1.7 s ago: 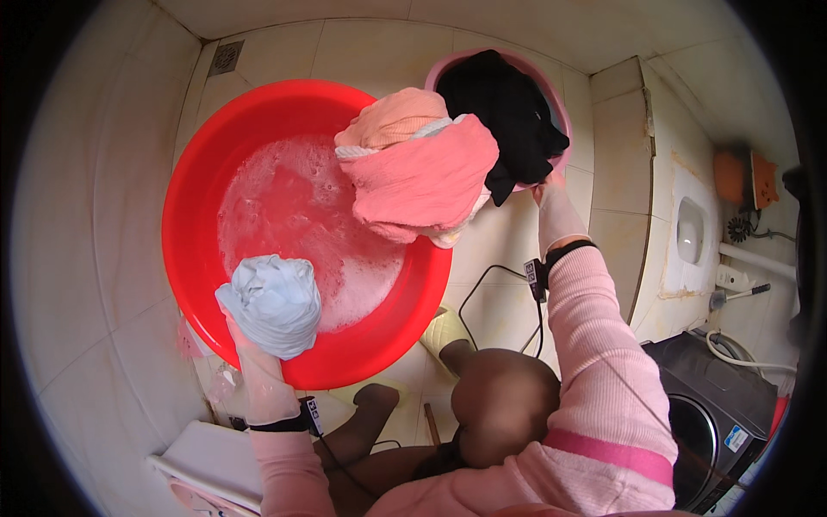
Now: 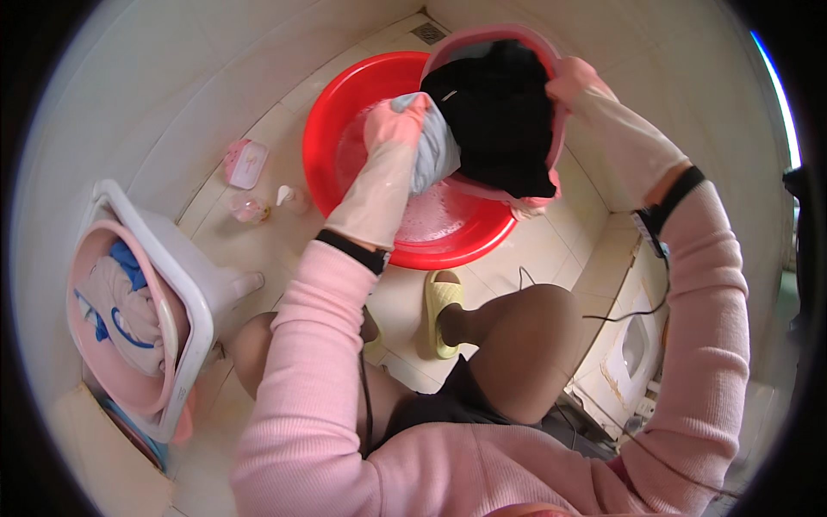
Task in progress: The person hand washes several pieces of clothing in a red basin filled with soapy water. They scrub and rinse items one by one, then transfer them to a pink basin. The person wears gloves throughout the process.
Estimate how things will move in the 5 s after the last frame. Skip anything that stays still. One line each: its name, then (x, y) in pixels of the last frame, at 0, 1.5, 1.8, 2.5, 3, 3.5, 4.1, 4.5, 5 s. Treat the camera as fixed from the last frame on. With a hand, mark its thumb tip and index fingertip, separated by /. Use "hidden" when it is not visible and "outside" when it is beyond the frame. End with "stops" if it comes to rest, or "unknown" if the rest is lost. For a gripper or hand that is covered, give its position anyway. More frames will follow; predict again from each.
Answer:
pink plastic basin: (491, 110) (527, 90) (571, 125) (587, 213) (550, 202) (544, 211) (548, 215) stops
light blue garment: (429, 142) (370, 98) (472, 41) (558, 200) stops
coral pink garment: (530, 176) (530, 176) (530, 176) (530, 176) (529, 200) (531, 210) (556, 192) stops
peach garment: (523, 142) (523, 142) (523, 142) (523, 142) (518, 153) (545, 167) (607, 187) (607, 187) (570, 182)
pale cream-pink garment: (527, 208) (527, 208) (527, 208) (527, 208) hidden hidden (520, 214) (524, 247) (524, 247)
left hand: (422, 98)/(404, 110) (376, 50)/(340, 61) (492, 0)/outside (484, 136)/(467, 102) (523, 177)/(521, 175) (519, 202)/(520, 181) (574, 241)/(575, 238) (532, 192)/(542, 169) (531, 218)/(522, 192)
right hand: (558, 96)/(559, 92) (601, 57)/(603, 50) (644, 137)/(646, 133) (577, 257)/(581, 258) (543, 244)/(548, 241) (532, 255)/(539, 251) (526, 267)/(533, 265) (553, 264)/(565, 271) (507, 198)/(510, 190)

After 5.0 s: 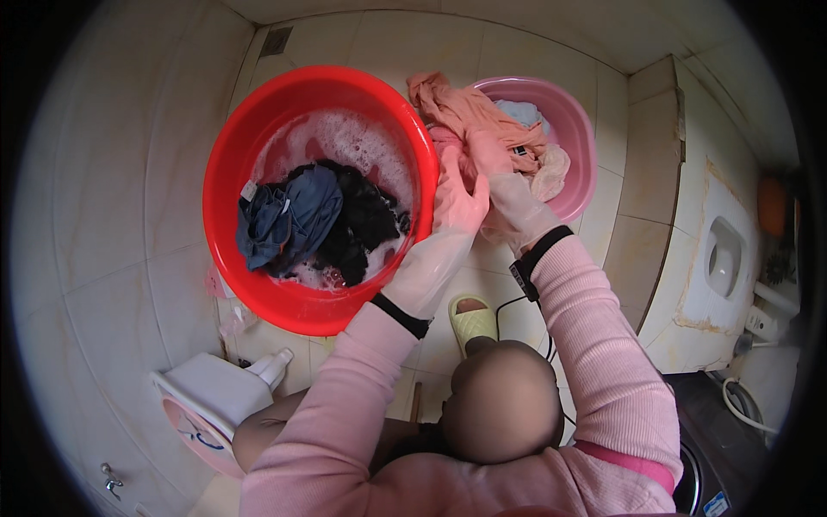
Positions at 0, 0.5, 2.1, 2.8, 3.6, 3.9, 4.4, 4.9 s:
coral pink garment: (448, 145) (448, 145) (470, 176) (517, 147) (498, 142) stops
peach garment: (476, 116) (528, 75) (552, 142) stops
pale cream-pink garment: (545, 178) (545, 178) (545, 178) (545, 178) (509, 168) (510, 188) stops
left hand: (482, 180)/(453, 150) (446, 202)/(420, 157) (449, 195)/(425, 156) (454, 193)/(430, 153) (452, 191)/(429, 151) (446, 205)/(413, 153) (139, 342)/(115, 317) (340, 397)/(341, 392)
right hand: (464, 149)/(465, 135) (644, 28)/(645, 21) (462, 162)/(460, 124) (542, 177)/(549, 140) (535, 163)/(538, 154) (539, 163)/(524, 145) (683, 171)/(681, 153) (736, 239)/(736, 242)

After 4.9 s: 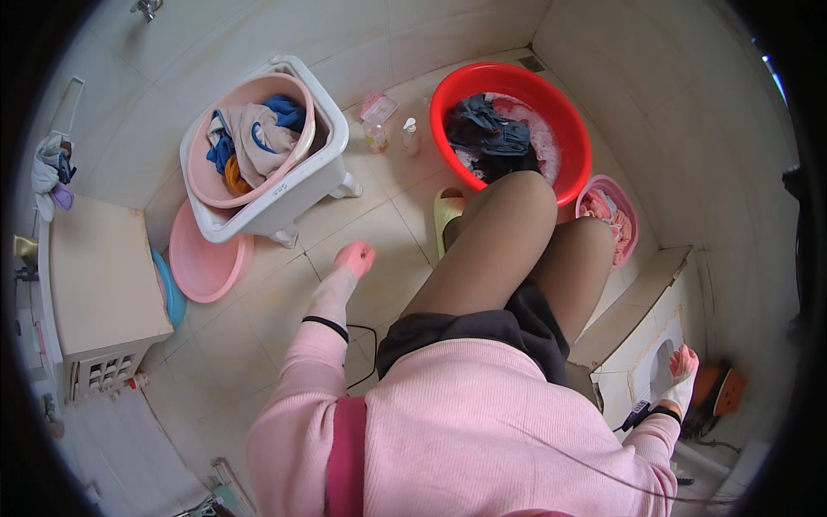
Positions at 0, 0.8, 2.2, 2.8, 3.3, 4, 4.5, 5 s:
black garment: (504, 164) (504, 164) (508, 188) (501, 136) (474, 139) (494, 116) (478, 111) (468, 137)
black garment: hidden hidden hidden hidden hidden hidden (517, 155) (540, 116)
blue denim garment: (488, 129) (488, 129) (494, 136) (499, 154) (533, 117) (533, 117) (533, 117) (504, 163)
left hand: (372, 254)/(369, 254) (347, 287)/(341, 289) (474, 127)/(464, 102) (483, 208)/(483, 205) (511, 175)/(513, 174) (486, 115)/(480, 107) (472, 125)/(475, 95) (469, 192)/(464, 192)
right hand: (684, 341)/(682, 346) (652, 284)/(649, 287) (523, 172)/(524, 170) (517, 165)/(518, 149) (522, 177)/(524, 172) (532, 185)/(515, 183) (520, 151)/(524, 152) (543, 116)/(551, 113)

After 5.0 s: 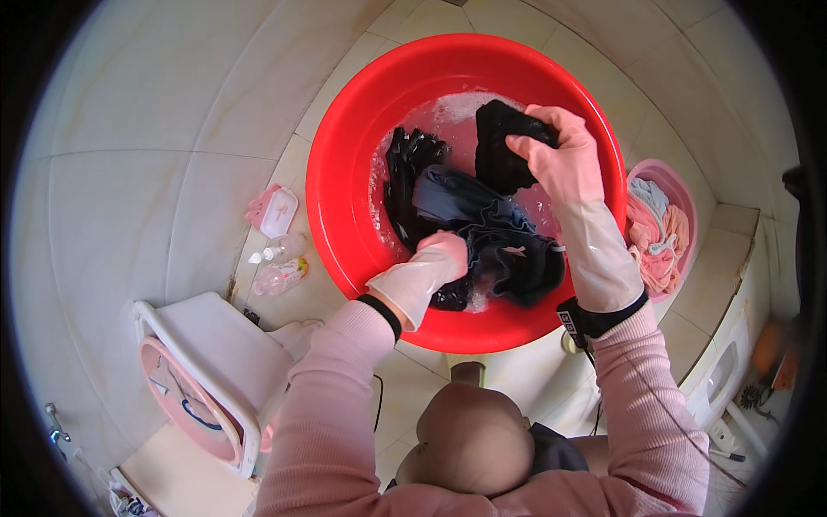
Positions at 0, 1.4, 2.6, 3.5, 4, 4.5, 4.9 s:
black garment: (411, 174) (441, 186) (471, 187) (474, 188) (462, 187) (463, 194) (457, 186)
black garment: (507, 145) (472, 307) stops
blue denim garment: (476, 220) (477, 256) (480, 232) stops
left hand: (445, 269)/(441, 262) (456, 273)/(432, 258) (446, 189)/(430, 176) (431, 180)/(428, 161) (416, 177)/(399, 182) (413, 161)/(398, 159) (402, 149)/(398, 148)
right hand: (513, 142)/(527, 117) (493, 277)/(493, 243) (518, 171)/(537, 161) (497, 182)/(498, 175) (493, 186)/(508, 164) (525, 177)/(525, 159) (505, 167)/(511, 167)

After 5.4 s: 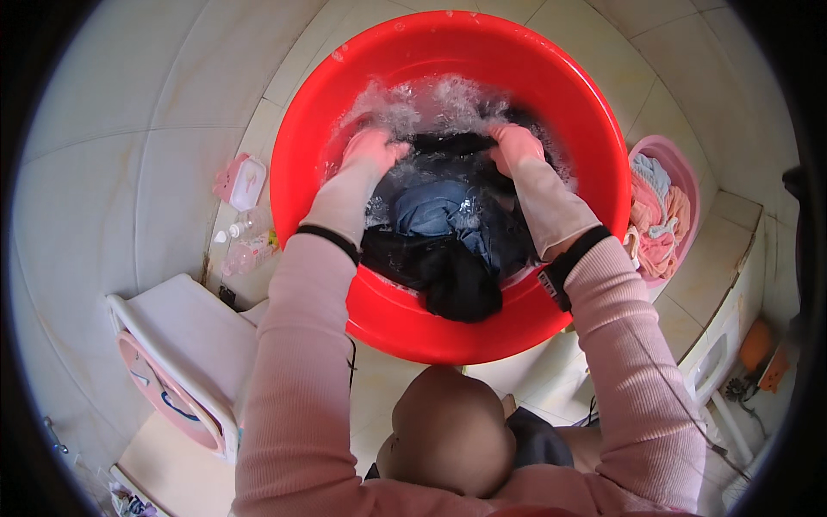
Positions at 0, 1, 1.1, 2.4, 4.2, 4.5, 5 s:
black garment: (448, 155) (468, 143) (467, 141) (459, 150) (430, 155) stops
round light pink basin of clothes: (169, 390) (169, 390) (169, 390) (169, 390) (169, 390) (169, 390) (179, 336)
left hand: (400, 144)/(388, 137) (385, 120)/(387, 126) (371, 126)/(374, 135) (439, 152)/(435, 138) (413, 153)/(419, 124) (159, 375)/(140, 373) (203, 395)/(211, 392)
right hand: (490, 146)/(480, 126) (551, 130)/(548, 127) (555, 131)/(549, 131) (478, 167)/(484, 134) (520, 126)/(510, 112) (546, 103)/(542, 92) (609, 126)/(598, 107)

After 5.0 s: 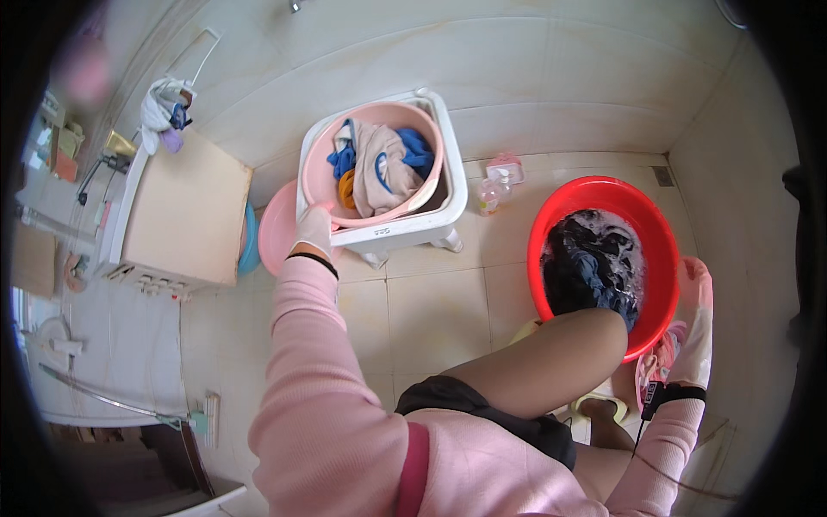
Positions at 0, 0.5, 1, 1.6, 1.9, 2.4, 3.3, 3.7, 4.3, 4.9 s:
black garment: (597, 246) (597, 246) (597, 246) (597, 246) (597, 246) (597, 262) (603, 263) (594, 271) (589, 273) (634, 226)
round light pink basin of clothes: (371, 164) (300, 170) (298, 342) (398, 316) stops
left hand: (328, 203)/(330, 211) (222, 208)/(221, 207) (245, 359)/(236, 351) (349, 343)/(345, 343) (441, 301)/(434, 309) (607, 247)/(614, 228) (603, 244)/(606, 231) (587, 244)/(590, 236) (590, 251)/(601, 244) (613, 182)/(615, 171)
right hand: (682, 261)/(681, 258) (688, 255)/(685, 251) (681, 238)/(681, 232) (683, 254)/(685, 251) (662, 297)/(666, 288) (606, 270)/(618, 258) (618, 269)/(623, 266) (626, 269)/(629, 264) (619, 273)/(617, 277) (666, 242)/(663, 235)

